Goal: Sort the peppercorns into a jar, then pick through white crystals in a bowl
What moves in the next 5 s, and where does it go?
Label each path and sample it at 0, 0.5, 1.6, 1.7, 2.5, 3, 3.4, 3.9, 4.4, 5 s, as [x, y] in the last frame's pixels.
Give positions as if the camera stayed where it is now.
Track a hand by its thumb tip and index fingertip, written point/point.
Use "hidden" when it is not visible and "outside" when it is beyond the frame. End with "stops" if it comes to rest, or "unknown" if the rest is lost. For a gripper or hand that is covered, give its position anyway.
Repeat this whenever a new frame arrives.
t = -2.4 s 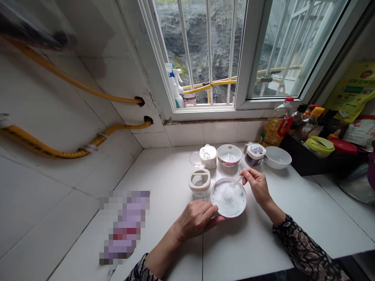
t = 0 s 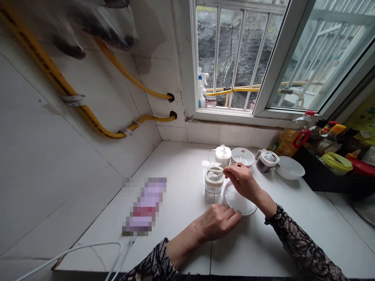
small white plastic spoon: [220, 173] [223, 177] [246, 179] [247, 181] [244, 176] [225, 177] [253, 177] [248, 183] [248, 178] [227, 175]
right hand: [226, 171]/[222, 177] [228, 171]/[226, 177] [251, 172]/[250, 177] [252, 171]/[252, 175] [252, 170]/[251, 172] [234, 178]/[229, 180] [260, 169]/[258, 172] [254, 174]/[252, 178] [254, 169]/[252, 172] [240, 177]/[236, 177]

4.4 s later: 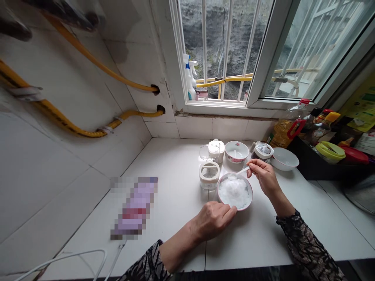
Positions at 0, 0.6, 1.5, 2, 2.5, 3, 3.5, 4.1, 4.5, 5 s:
small white plastic spoon: [241, 172] [220, 171] [246, 173] [245, 174] [244, 174] [227, 166] [233, 170] [245, 175] stops
right hand: [248, 163]/[246, 165] [232, 172]/[228, 172] [254, 167]/[251, 168] [253, 166]/[251, 168] [252, 165]/[251, 166] [241, 167]/[238, 167] [245, 168]/[241, 169] [252, 169]/[249, 172] [253, 167]/[250, 170] [253, 167]/[251, 169]

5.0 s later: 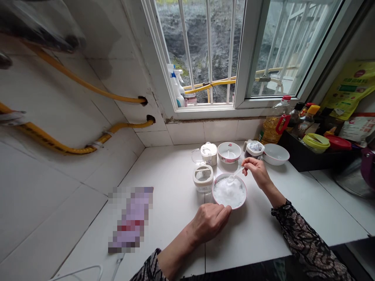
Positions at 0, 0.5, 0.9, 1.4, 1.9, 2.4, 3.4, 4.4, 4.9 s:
small white plastic spoon: [236, 173] [223, 170] [212, 173] [236, 172] [236, 172] [235, 173] [217, 168] [240, 173] [236, 171]
right hand: [244, 165]/[242, 166] [232, 165]/[232, 166] [224, 173]/[219, 176] [243, 164]/[242, 166] [242, 164]/[241, 166] [243, 163]/[242, 165] [231, 170]/[226, 171] [248, 165]/[245, 167] [242, 162]/[242, 164]

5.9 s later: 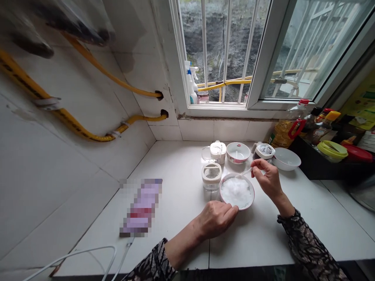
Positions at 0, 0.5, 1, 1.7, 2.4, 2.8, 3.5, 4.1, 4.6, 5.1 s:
small white plastic spoon: [245, 173] [243, 178] [247, 174] [222, 173] [246, 175] [246, 172] [246, 173] [225, 167] [241, 171] [244, 175]
right hand: [254, 167]/[251, 168] [251, 171]/[248, 173] [255, 165]/[253, 167] [233, 173]/[231, 173] [254, 170]/[250, 173] [255, 168]/[252, 170] [255, 167]/[252, 169] [236, 170]/[235, 170] [251, 167]/[248, 168] [251, 169]/[248, 171]

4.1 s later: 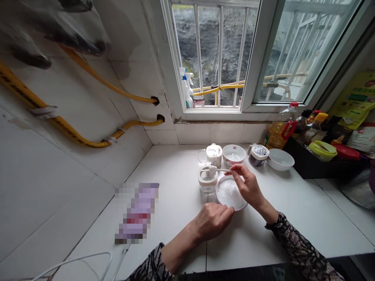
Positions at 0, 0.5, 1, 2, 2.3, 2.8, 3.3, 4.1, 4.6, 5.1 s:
small white plastic spoon: [220, 169] [236, 173] [239, 176] [215, 177] [236, 172] [239, 177] [240, 177] [235, 171] [227, 169] [243, 180]
right hand: [231, 172]/[230, 172] [245, 168]/[243, 170] [245, 170]/[243, 173] [225, 177]/[221, 179] [246, 167]/[243, 169] [246, 172]/[242, 175] [246, 171]/[243, 174] [243, 166]/[241, 167] [237, 169]/[233, 170] [249, 172]/[245, 175]

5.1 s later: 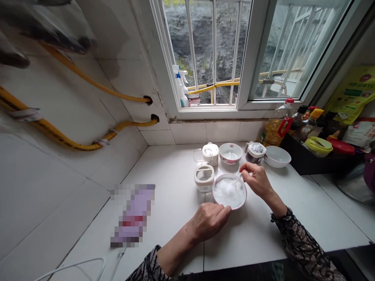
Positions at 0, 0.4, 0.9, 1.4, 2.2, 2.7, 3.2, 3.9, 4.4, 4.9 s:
small white plastic spoon: [239, 179] [240, 176] [239, 175] [237, 173] [231, 172] [233, 177] [236, 174] [213, 171] [234, 173] [236, 175]
right hand: [245, 171]/[242, 174] [248, 167]/[245, 169] [247, 167]/[244, 169] [244, 166]/[242, 167] [240, 166]/[235, 168] [240, 171]/[236, 174] [245, 167]/[241, 169] [223, 173]/[217, 172] [243, 167]/[239, 169] [244, 170]/[240, 173]

